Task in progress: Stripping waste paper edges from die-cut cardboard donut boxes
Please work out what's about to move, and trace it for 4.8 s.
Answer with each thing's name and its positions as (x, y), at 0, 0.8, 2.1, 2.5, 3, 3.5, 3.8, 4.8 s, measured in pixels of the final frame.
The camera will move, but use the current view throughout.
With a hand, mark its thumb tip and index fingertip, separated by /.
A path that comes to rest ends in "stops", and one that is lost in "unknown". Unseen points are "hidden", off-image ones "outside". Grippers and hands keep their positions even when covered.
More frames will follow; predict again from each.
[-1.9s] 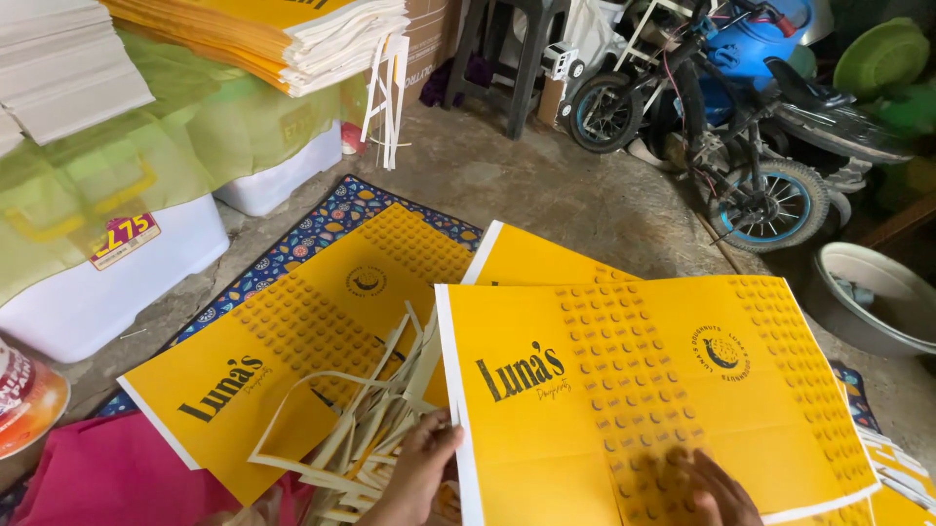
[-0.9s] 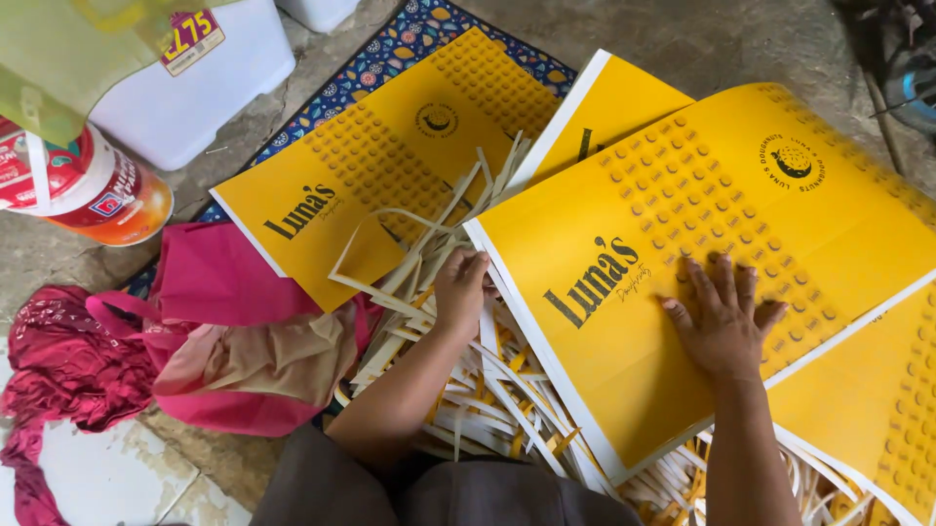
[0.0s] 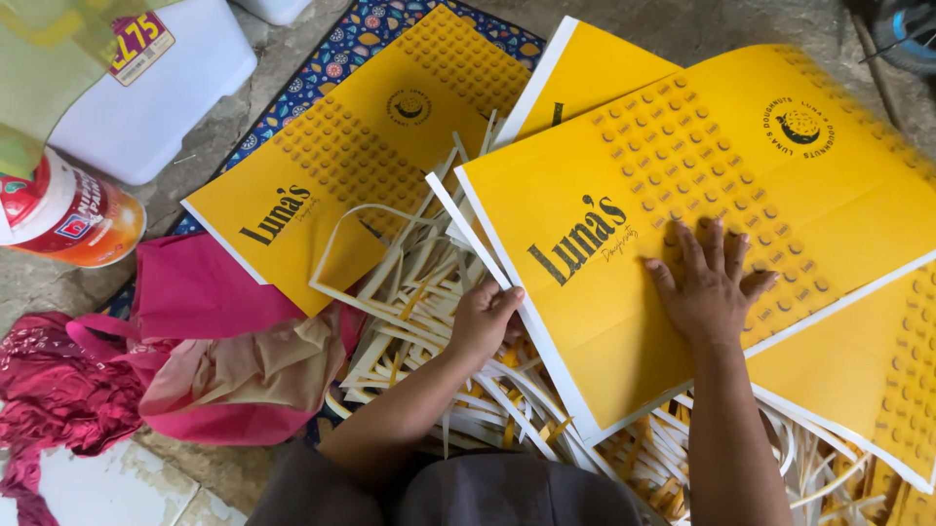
yellow die-cut donut box sheet: (702, 212) (730, 205) (755, 230) (755, 225) (762, 231) (761, 234) (759, 242) (758, 250)
white waste paper edge strip: (497, 278) (528, 287) (508, 251) (508, 254) (507, 255) (505, 250) (486, 246) (659, 364)
left hand: (519, 292)/(516, 309) (539, 312)/(532, 318) (508, 289)/(510, 295) (505, 288)/(508, 300) (504, 289)/(510, 304) (504, 294)/(507, 306) (495, 283)/(503, 290) (650, 283)/(635, 242)
right hand: (652, 259)/(681, 224) (660, 229)/(699, 209) (689, 274)/(705, 244) (691, 270)/(705, 236) (692, 266)/(706, 234) (690, 264)/(704, 233) (681, 256)/(706, 226) (666, 355)/(639, 369)

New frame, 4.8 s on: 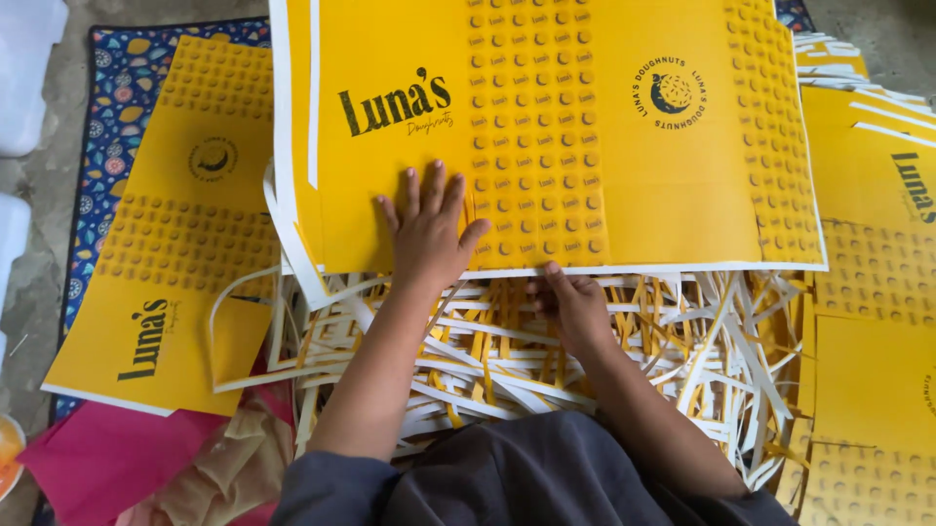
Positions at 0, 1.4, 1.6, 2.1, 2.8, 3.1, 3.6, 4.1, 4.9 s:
yellow die-cut donut box sheet: (563, 124) (573, 145) (560, 154) (478, 152) (471, 150) (429, 152) (416, 163) (407, 166) (404, 159)
white waste paper edge strip: (548, 272) (567, 321) (556, 295) (481, 298) (516, 312) (507, 319) (568, 401) (589, 383) (611, 310)
left hand: (486, 212)/(460, 179) (478, 215)/(454, 182) (456, 218)/(437, 186) (543, 231)/(525, 177) (568, 223)/(560, 173) (511, 229)/(508, 180) (573, 203)/(548, 153) (571, 207)/(548, 146) (555, 213)/(539, 158)
right hand: (549, 260)/(536, 285) (599, 307)/(595, 320) (637, 293)/(614, 308) (603, 300)/(592, 321) (613, 323)/(591, 334) (711, 336)/(679, 341) (573, 403)/(586, 418) (577, 387)/(583, 415) (613, 271)/(608, 279)

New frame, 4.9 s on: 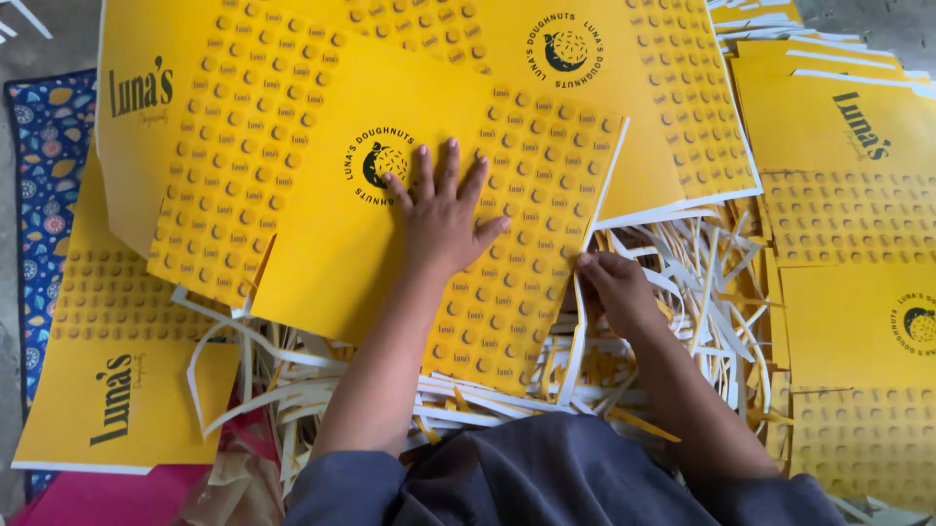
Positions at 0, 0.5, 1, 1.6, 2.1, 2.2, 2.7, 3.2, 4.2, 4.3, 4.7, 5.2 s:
yellow die-cut donut box sheet: (344, 183) (340, 181) (344, 185) (346, 176) (338, 186) (342, 185) (360, 189) (717, 165) (861, 273) stops
white waste paper edge strip: (581, 300) (579, 293) (623, 280) (654, 255) (722, 262) (765, 240) hidden hidden hidden hidden hidden hidden
left hand: (506, 214)/(483, 160) (504, 213)/(478, 158) (505, 214)/(482, 161) (505, 217)/(481, 159) (516, 157)/(472, 107) (513, 153)/(472, 108) (556, 180)/(527, 131) (588, 224)/(588, 172) (600, 252)/(581, 176) (615, 329)/(602, 213) (543, 387)/(535, 260) (467, 377)/(431, 285)
right hand: (578, 260)/(575, 268) (584, 259)/(572, 270) (619, 270)/(614, 297) (641, 273)/(639, 293) (687, 270)/(723, 261) (669, 254)/(687, 237) (616, 261)/(621, 274) (876, 378)/(869, 398) (858, 395)/(918, 410) (846, 348)/(865, 337) (515, 363)/(516, 333) (460, 338)/(466, 339)

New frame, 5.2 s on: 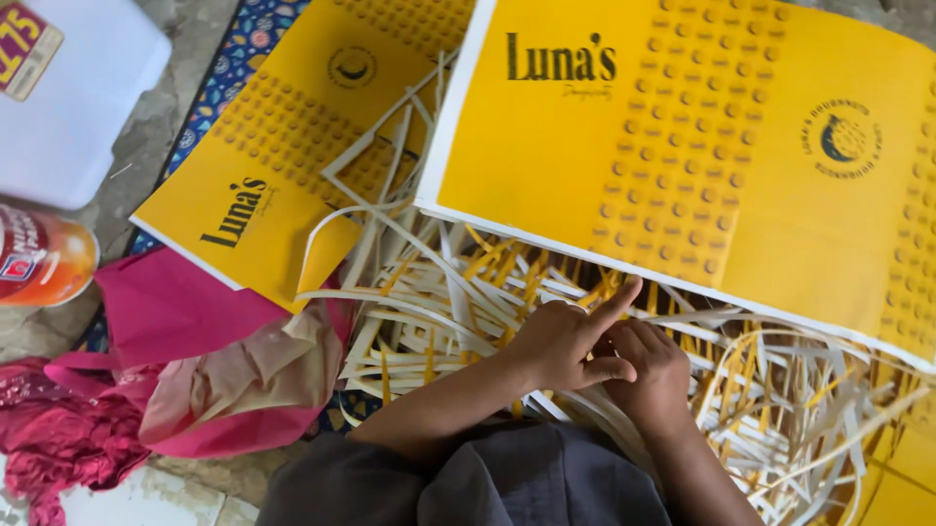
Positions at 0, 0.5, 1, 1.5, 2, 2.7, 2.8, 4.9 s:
left hand: (631, 380)/(638, 279) (588, 354)/(596, 264) (457, 194)/(415, 157) (452, 193)/(422, 160) (512, 224)/(489, 176) (492, 237)/(484, 205) (483, 237)/(482, 207) unknown
right hand: (604, 338)/(607, 341) (567, 306)/(573, 314) (659, 233)/(688, 187) (652, 223)/(683, 178) (645, 238)/(675, 189) (648, 262)/(667, 206) (647, 264)/(669, 209) (630, 259)/(668, 191)

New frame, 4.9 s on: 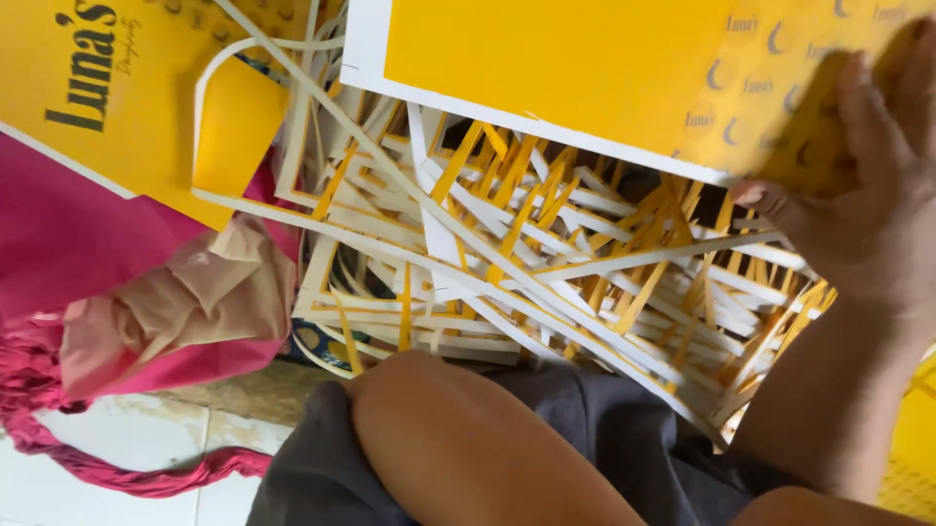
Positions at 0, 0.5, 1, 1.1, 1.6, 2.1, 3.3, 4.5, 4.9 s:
yellow die-cut donut box sheet: (673, 73) (673, 73) (673, 73) (673, 73) outside outside outside outside outside
right hand: (747, 195)/(862, 52) (757, 185)/(882, 46) (750, 215)/(855, 87) (749, 222)/(846, 95) (792, 219)/(837, 96) (911, 188)/(882, 157) outside (782, 123)/outside (776, 120)/outside

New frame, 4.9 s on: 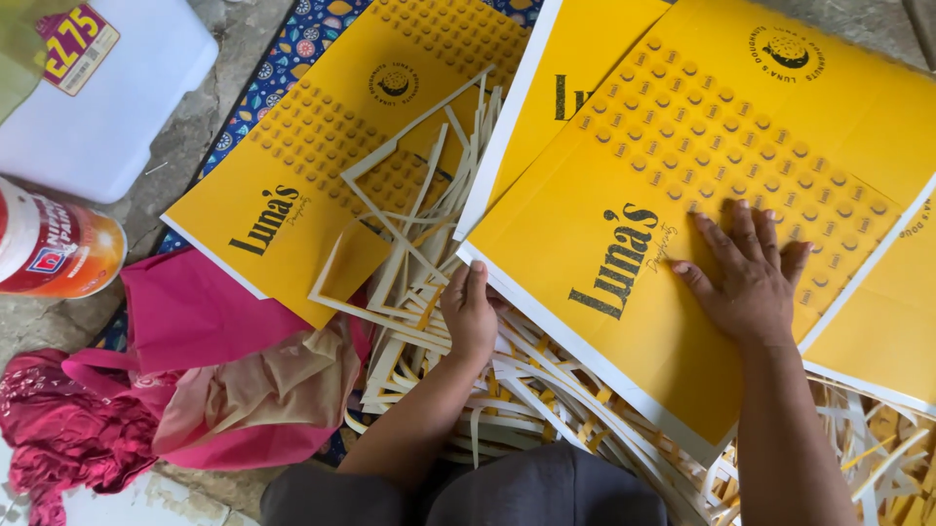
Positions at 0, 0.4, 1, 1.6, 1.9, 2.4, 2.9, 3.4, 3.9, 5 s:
yellow die-cut donut box sheet: (717, 190) (735, 181) (750, 182) (769, 180) (767, 184) (771, 182) (798, 178) (805, 193) (804, 188) (805, 197)
white waste paper edge strip: (570, 336) (478, 292) hidden hidden hidden hidden hidden hidden hidden hidden
white waste paper edge strip: hidden hidden (565, 298) (555, 258) (549, 249) (555, 235) (550, 214) (549, 210) (547, 214) (553, 230)
left hand: (476, 267)/(477, 299) (457, 275)/(479, 275) (567, 309)/(546, 334) (583, 332)/(566, 340) (576, 326)/(563, 339) (568, 329)/(558, 330) (557, 313)/(555, 328) (542, 293)/(551, 304) (542, 285)/(546, 302) (552, 307)/(556, 332)
right hand: (680, 265)/(698, 215) (683, 243)/(706, 203) (684, 239)/(710, 201) (687, 213)/(721, 191) (684, 212)/(719, 191) (685, 203)/(721, 184) (719, 226)/(737, 193) (716, 220)/(741, 194) (716, 220)/(740, 194) (725, 216)/(744, 191)

